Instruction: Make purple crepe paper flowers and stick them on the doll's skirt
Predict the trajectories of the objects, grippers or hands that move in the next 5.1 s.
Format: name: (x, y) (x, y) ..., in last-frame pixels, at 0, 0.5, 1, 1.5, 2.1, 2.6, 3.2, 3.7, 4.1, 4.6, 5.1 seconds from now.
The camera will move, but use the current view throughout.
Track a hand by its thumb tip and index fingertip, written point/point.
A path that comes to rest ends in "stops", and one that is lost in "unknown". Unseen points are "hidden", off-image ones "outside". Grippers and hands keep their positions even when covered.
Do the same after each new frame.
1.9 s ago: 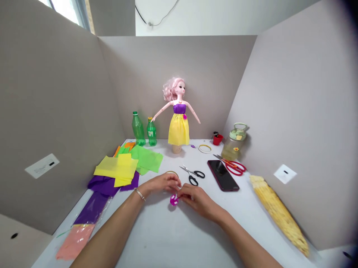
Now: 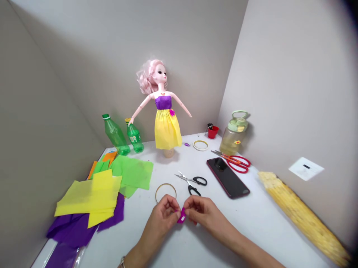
purple crepe paper flower: (182, 217) (182, 216) (179, 214) (180, 215) (181, 213) (182, 215) (182, 215) (179, 214) (183, 215) (187, 224) (187, 226)
left hand: (183, 211)/(177, 210) (182, 210)/(178, 208) (180, 206)/(175, 206) (180, 207)/(176, 207) (176, 206)/(174, 204) (180, 209)/(179, 212) (180, 210)/(178, 214) (177, 207)/(175, 212) (181, 212)/(177, 215) (184, 223)/(182, 223) (184, 223)/(183, 223)
right hand: (187, 214)/(185, 215) (188, 213)/(185, 215) (188, 213)/(182, 213) (188, 212)/(184, 216) (190, 210)/(186, 214) (191, 210)/(186, 214) (191, 211)/(186, 215) (191, 213)/(186, 216) (189, 203)/(187, 207) (187, 217)/(184, 218) (189, 217)/(186, 219)

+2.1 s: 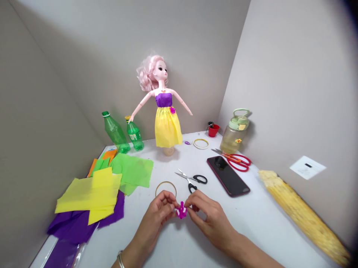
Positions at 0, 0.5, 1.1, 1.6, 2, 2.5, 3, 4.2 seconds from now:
purple crepe paper flower: (181, 211) (182, 212) (182, 213) (179, 211) (183, 213) (187, 222) (187, 223) (186, 220)
left hand: (176, 203)/(174, 202) (180, 207)/(179, 210) (180, 208)/(178, 211) (177, 204)/(175, 209) (181, 210)/(177, 213) (184, 220)/(181, 220) (184, 220)/(182, 221) (185, 216)/(181, 218)
right hand: (190, 207)/(186, 212) (191, 207)/(186, 211) (191, 209)/(186, 213) (191, 210)/(186, 214) (189, 201)/(187, 204) (187, 215)/(184, 215) (189, 215)/(186, 217) (190, 213)/(188, 214)

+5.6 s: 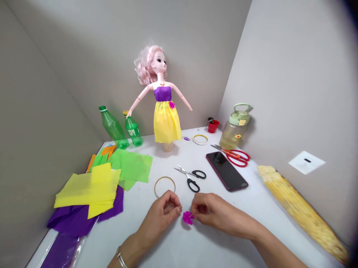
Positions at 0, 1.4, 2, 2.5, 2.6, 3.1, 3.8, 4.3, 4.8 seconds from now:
purple crepe paper flower: (188, 217) (179, 200) (181, 202) (184, 202) (184, 206) (184, 209) (183, 209) (182, 207) (180, 203)
left hand: (182, 208)/(178, 208) (178, 197)/(176, 200) (181, 199)/(178, 203) (181, 200)/(180, 201) (179, 199)/(178, 198) (184, 205)/(181, 206) (184, 206)/(181, 209) (182, 203)/(178, 206) (176, 198)/(176, 201)
right hand: (201, 216)/(197, 220) (188, 202)/(189, 202) (188, 201)/(188, 203) (191, 202)/(192, 205) (191, 204)/(191, 206) (189, 205)/(190, 211) (189, 205)/(189, 212) (188, 205)/(189, 209) (185, 203)/(188, 206)

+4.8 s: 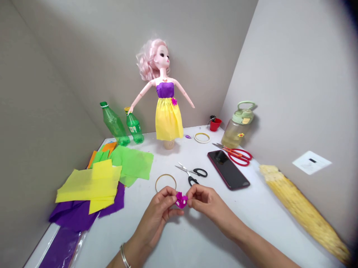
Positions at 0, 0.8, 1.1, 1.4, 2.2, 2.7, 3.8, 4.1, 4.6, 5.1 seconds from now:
purple crepe paper flower: (181, 200) (183, 206) (184, 207) (184, 206) (183, 203) (184, 202) (183, 202) (182, 202) (184, 206) (185, 208)
left hand: (177, 196)/(177, 198) (183, 201)/(180, 204) (185, 202)/(182, 205) (185, 201)/(181, 204) (180, 198)/(178, 202) (182, 200)/(180, 203) (180, 201)/(176, 203) (179, 199)/(175, 203) (184, 204)/(178, 206) (186, 204)/(181, 206)

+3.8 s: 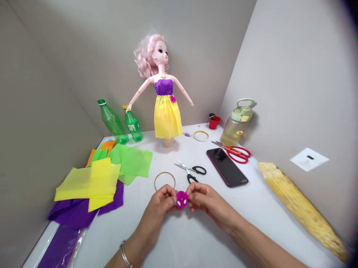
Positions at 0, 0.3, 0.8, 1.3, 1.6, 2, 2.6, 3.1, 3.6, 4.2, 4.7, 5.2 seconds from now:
purple crepe paper flower: (182, 199) (181, 199) (183, 203) (183, 205) (182, 202) (182, 202) (182, 202) (184, 206) (183, 202) (182, 200) (181, 203) (181, 209)
left hand: (179, 198)/(175, 201) (178, 196)/(174, 200) (182, 201)/(177, 203) (185, 201)/(180, 203) (180, 200)/(177, 201) (179, 197)/(177, 199) (180, 196)/(176, 199) (183, 201)/(179, 203) (180, 198)/(177, 200) (185, 198)/(182, 197) (181, 197)/(178, 200) (181, 206)/(181, 204)
right hand: (189, 198)/(189, 198) (188, 196)/(188, 197) (188, 201)/(187, 202) (186, 203)/(187, 205) (189, 203)/(188, 203) (187, 202)/(188, 203) (187, 195)/(187, 199) (189, 203)/(188, 204) (190, 200)/(189, 201) (189, 199)/(188, 201) (185, 197)/(185, 199) (189, 207)/(185, 210)

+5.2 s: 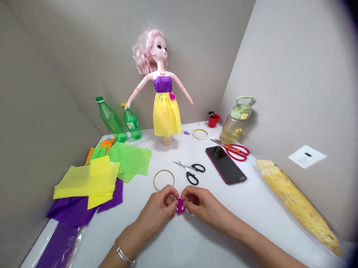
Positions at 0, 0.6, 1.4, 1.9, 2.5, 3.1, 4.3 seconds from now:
thin roll of double-sided tape: (164, 181) (164, 181) (173, 182) (174, 184) (161, 182) (164, 173) (162, 173)
black-handled scissors: (189, 169) (189, 169) (189, 169) (189, 169) (189, 169) (187, 172) (187, 190)
left hand: (180, 203)/(180, 201) (165, 192)/(168, 193) (171, 193)/(174, 195) (175, 196)/(176, 199) (171, 189)/(171, 183) (159, 179)/(155, 179) (160, 179)/(156, 181)
right hand: (187, 204)/(183, 206) (189, 199)/(183, 200) (187, 189)/(187, 187) (189, 191)/(185, 193) (182, 195)/(176, 181) (199, 178)/(191, 170) (193, 187)/(183, 197)

